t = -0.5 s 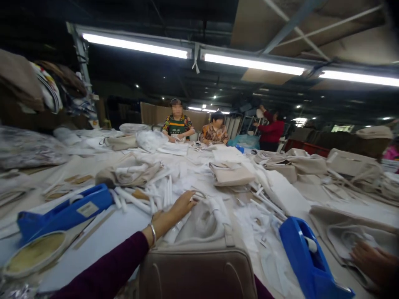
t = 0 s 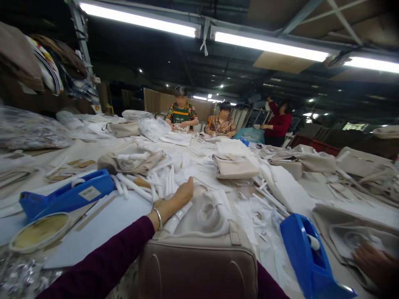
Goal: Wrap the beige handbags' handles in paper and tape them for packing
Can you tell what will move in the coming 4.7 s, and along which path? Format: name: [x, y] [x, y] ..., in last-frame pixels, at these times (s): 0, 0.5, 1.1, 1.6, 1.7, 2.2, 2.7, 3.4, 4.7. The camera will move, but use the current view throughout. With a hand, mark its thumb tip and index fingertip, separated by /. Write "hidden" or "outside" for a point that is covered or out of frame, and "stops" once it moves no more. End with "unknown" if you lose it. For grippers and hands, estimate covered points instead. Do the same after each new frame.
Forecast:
beige handbag: [199, 249] [199, 249] [199, 249] [199, 249] [199, 249] [208, 243] [207, 243] [208, 246] [201, 244]
left hand: [190, 188]/[193, 185] [193, 187]/[196, 182] [200, 162]/[202, 159] [202, 166]/[203, 165] [192, 167]/[192, 163] [182, 240]/[179, 214] [196, 233]/[196, 216] [235, 226]/[233, 233] [237, 252]/[237, 246]

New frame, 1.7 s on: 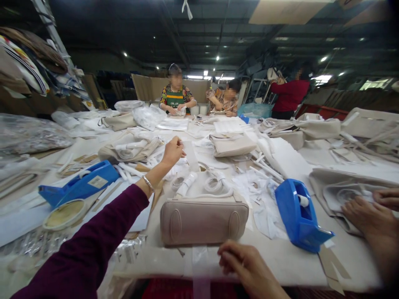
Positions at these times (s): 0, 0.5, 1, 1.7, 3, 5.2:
beige handbag: [204, 209] [203, 211] [203, 210] [203, 213] [198, 212] [182, 219]
left hand: [183, 148]/[183, 145] [177, 209]/[175, 190] [189, 203]/[189, 189] [226, 194]/[224, 200] [225, 213]/[226, 209] unknown
right hand: [224, 256]/[221, 260] [234, 207]/[238, 187] [230, 202]/[232, 184] [237, 201]/[242, 181] [247, 197]/[238, 193] [161, 215]/[164, 204]

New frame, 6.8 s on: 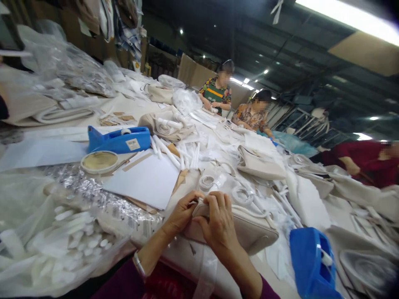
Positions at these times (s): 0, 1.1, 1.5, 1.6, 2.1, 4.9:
beige handbag: [231, 214] [231, 218] [226, 220] [225, 220] [222, 225] [214, 216]
left hand: [202, 204]/[207, 203] [213, 207]/[205, 195] [211, 201]/[203, 196] [211, 199]/[203, 195] [209, 204]/[218, 197] [212, 175]/[215, 165]
right hand: [205, 213]/[206, 205] [267, 231]/[262, 211] [254, 218]/[253, 214] [253, 215]/[250, 212] [244, 211]/[245, 213] [220, 195]/[220, 184]

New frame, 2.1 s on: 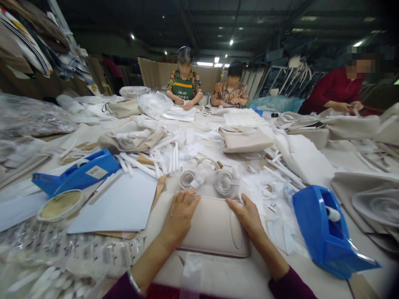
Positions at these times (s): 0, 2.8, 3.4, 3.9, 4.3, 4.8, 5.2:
beige handbag: [209, 223] [201, 215] [204, 220] [203, 220] [203, 219] [207, 217] [205, 221]
long translucent paper strip: [192, 272] [192, 272] [200, 177] [206, 187] [207, 200] [206, 205] [201, 242]
left hand: [188, 206]/[197, 195] [185, 174]/[185, 162] [198, 197]/[206, 186] [207, 203]/[205, 189] [202, 198]/[204, 190] [197, 195]/[204, 186] [208, 221]/[215, 209]
right hand: [230, 199]/[235, 199] [203, 190]/[200, 179] [210, 179]/[206, 167] [224, 194]/[217, 192] [215, 223]/[205, 227] [206, 239]/[201, 246] [206, 279]/[197, 263]

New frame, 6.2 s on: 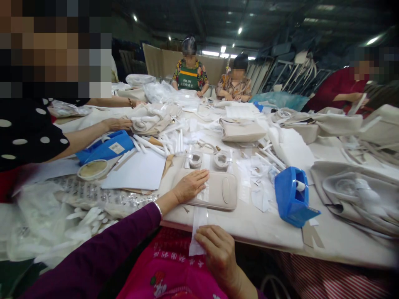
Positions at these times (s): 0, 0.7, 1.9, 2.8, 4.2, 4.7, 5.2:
long translucent paper strip: [200, 216] [204, 181] [204, 179] [206, 183] [204, 187] [204, 182] [197, 194]
left hand: [206, 188]/[212, 178] [198, 195]/[205, 186] [201, 195]/[210, 183] [201, 198]/[206, 186] [200, 197]/[207, 185] [196, 192]/[203, 180] [185, 180]/[185, 168]
right hand: [205, 240]/[193, 242] [207, 174]/[206, 178] unknown

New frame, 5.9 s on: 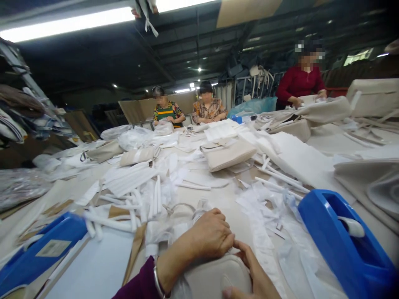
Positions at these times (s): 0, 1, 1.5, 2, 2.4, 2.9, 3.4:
beige handbag: [206, 270] [230, 291] [235, 285] [229, 287] [236, 296] [236, 281] [234, 293]
long translucent paper strip: [180, 282] [205, 277] [216, 267] [210, 276] [209, 281] [214, 266] [207, 282]
white foam sheet: hidden [265, 241] [281, 275] [281, 275] [263, 252] outside outside
left hand: [232, 241]/[222, 246] [232, 231]/[222, 243] [235, 229]/[229, 241] [239, 234]/[228, 244] [237, 231]/[230, 245] [234, 227]/[230, 242] [236, 231]/[237, 236]
right hand: [232, 288]/[228, 244] [266, 232]/[263, 199] unknown

